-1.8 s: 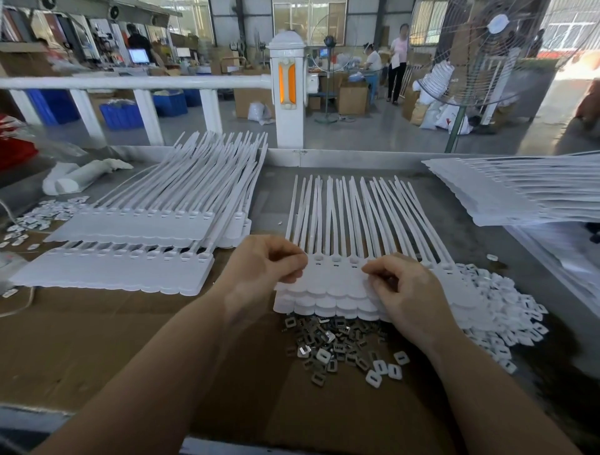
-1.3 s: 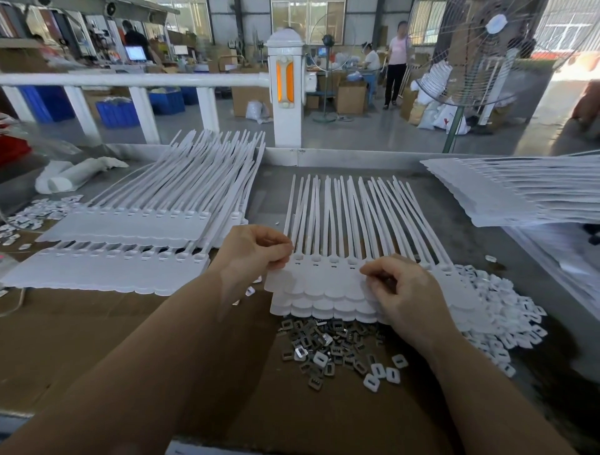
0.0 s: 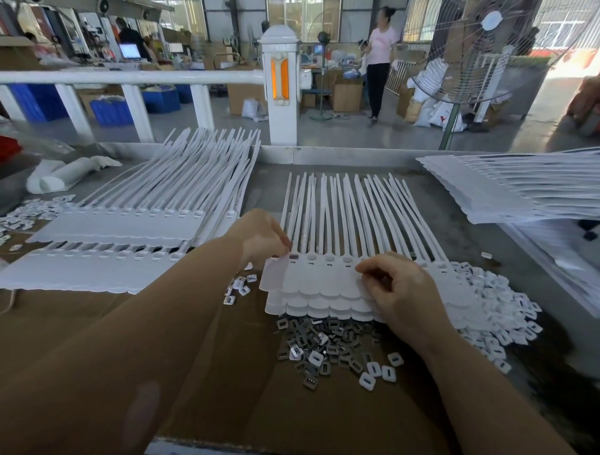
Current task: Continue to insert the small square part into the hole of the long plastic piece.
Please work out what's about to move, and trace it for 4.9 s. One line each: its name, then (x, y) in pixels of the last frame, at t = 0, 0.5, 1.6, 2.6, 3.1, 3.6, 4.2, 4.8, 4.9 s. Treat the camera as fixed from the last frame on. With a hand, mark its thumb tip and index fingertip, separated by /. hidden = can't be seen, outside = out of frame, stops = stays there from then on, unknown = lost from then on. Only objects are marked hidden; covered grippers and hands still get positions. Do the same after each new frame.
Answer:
small square metal insert: hidden hidden (362, 365) (312, 253) stops
left hand: (287, 248)/(293, 247) (323, 270)/(331, 270) (371, 358)/(376, 353) (309, 244)/(314, 247) (310, 250)/(314, 252) (310, 253)/(313, 253) (361, 321)/(369, 320) (336, 298)/(341, 298) (336, 307)/(342, 306)
right hand: (365, 274)/(355, 269) (365, 274)/(356, 269) (366, 274)/(355, 269) (364, 274)/(355, 267) (365, 276)/(355, 269) (365, 274)/(356, 268) (366, 274)/(355, 269) (382, 261)/(375, 257) (386, 260)/(378, 255)

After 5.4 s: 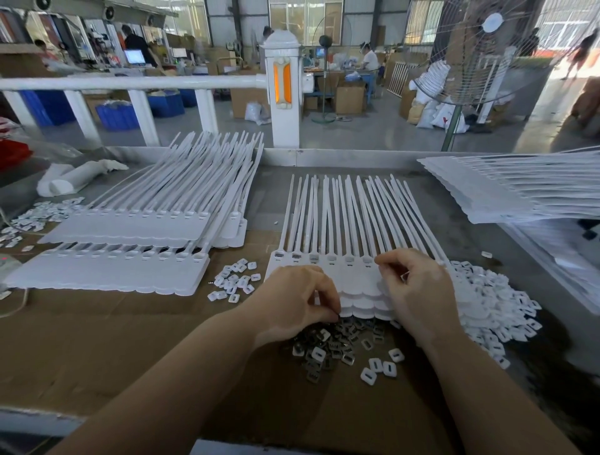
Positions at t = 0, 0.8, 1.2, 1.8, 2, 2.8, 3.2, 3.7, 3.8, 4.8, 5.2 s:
small square metal insert: (337, 319) (334, 301) (337, 288) (330, 254) stops
small square metal insert: hidden hidden hidden hidden hidden hidden hidden (341, 329) (341, 329) (351, 258) (351, 258)
left hand: (341, 317)/(345, 314) (334, 300)/(343, 296) (337, 282)/(343, 281) (326, 248)/(332, 248) (329, 248)/(335, 247) (312, 248)/(332, 250) (346, 310)/(350, 309) (353, 322)/(353, 318) (352, 320)/(352, 317) (352, 243)/(352, 245) (355, 247)/(354, 248)

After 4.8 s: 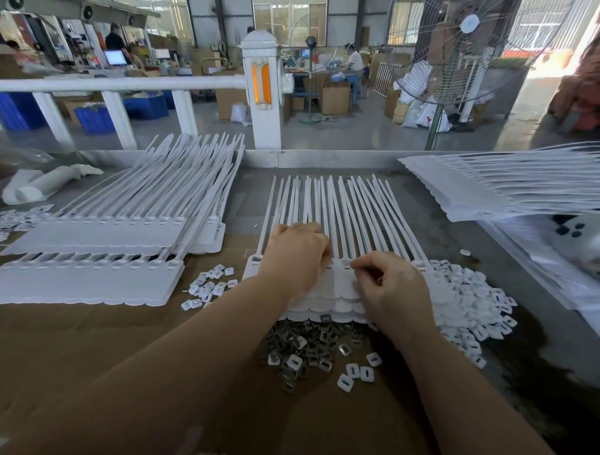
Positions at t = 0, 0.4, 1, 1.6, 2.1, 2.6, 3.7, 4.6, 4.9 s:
small square metal insert: hidden hidden hidden hidden hidden (330, 320) (347, 261) stops
left hand: (330, 245)/(332, 247) (333, 249)/(333, 250) (336, 258)/(335, 261) (328, 261)/(336, 253) (332, 263)/(340, 253) (341, 316)/(334, 312) (348, 248)/(349, 247) (348, 251)/(352, 252) (345, 247)/(347, 249)

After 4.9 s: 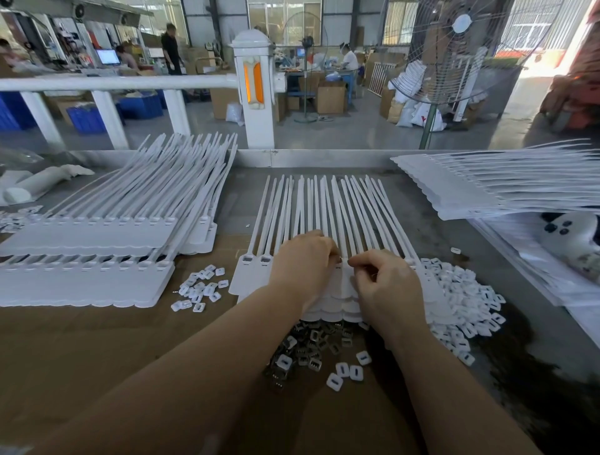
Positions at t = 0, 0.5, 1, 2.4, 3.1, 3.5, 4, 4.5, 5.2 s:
left hand: (336, 246)/(339, 248) (338, 248)/(342, 249) (347, 260)/(342, 260) (334, 268)/(337, 260) (244, 251)/(247, 238) (238, 260)/(245, 239) (236, 256)/(243, 241) (238, 256)/(245, 241) (245, 255)/(245, 243)

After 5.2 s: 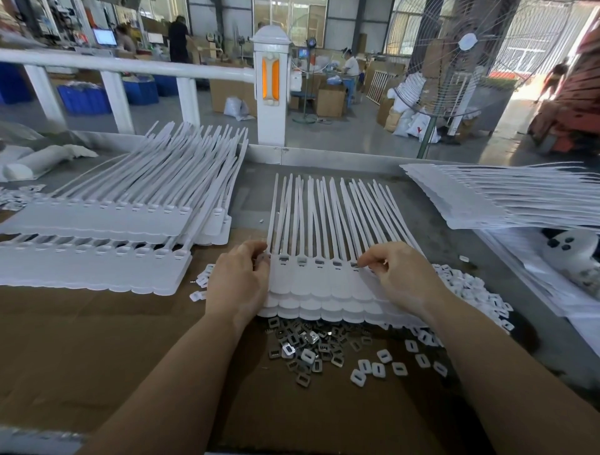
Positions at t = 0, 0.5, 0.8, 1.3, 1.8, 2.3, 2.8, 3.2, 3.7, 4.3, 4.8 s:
right hand: (369, 260)/(355, 260) (362, 256)/(352, 257) (357, 256)/(350, 258) (360, 255)/(355, 257) (303, 253)/(295, 254) (303, 249)/(298, 253) (309, 246)/(305, 250) (310, 248)/(306, 251) (316, 259)/(310, 259) (312, 264)/(302, 258) (389, 244)/(381, 243)

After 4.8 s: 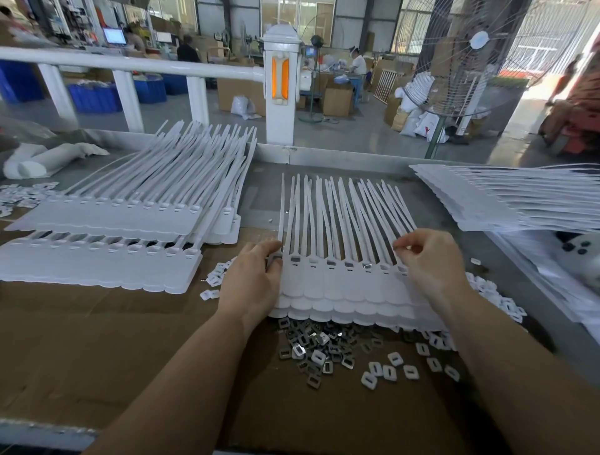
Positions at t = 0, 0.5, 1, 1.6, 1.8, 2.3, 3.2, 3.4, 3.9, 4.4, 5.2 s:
strip of joined white plastic seal ties: (354, 255) (356, 255) (357, 256) (358, 254) (359, 248) (360, 233) (365, 251) (365, 264) (363, 266) (357, 266) (357, 266)
small square metal insert: (313, 260) (312, 260) (313, 258) (313, 258) (316, 251) (317, 251) (318, 251) (317, 267) (314, 272) hidden hidden
small square metal insert: (331, 262) (331, 263) (331, 262) (331, 261) (335, 254) (336, 255) (337, 255) (335, 270) stops
small square metal insert: (349, 264) (348, 264) (349, 264) (349, 264) (353, 257) (354, 258) (356, 259) (355, 273) stops
small square metal insert: (367, 265) (366, 265) (366, 267) (366, 267) (369, 260) (371, 260) (374, 262) (374, 274) (371, 277) (372, 277) hidden
left hand: (278, 253)/(278, 234) (275, 254)/(278, 239) (275, 240)/(280, 228) (280, 255)/(283, 244) (281, 253)/(281, 242) (287, 247)/(292, 237) (285, 250)/(283, 239) (283, 261)/(281, 250) (279, 254)/(280, 247) (362, 262)/(364, 258) (305, 243)/(308, 243)
right hand: (399, 245)/(391, 244) (429, 255)/(419, 256) (436, 248)/(429, 245) (437, 254)/(428, 251) (441, 253)/(430, 249) (442, 255)/(434, 250) (454, 261)/(450, 254) (455, 271)/(450, 265) (429, 258)/(421, 253) (384, 235)/(383, 227) (342, 259)/(338, 253)

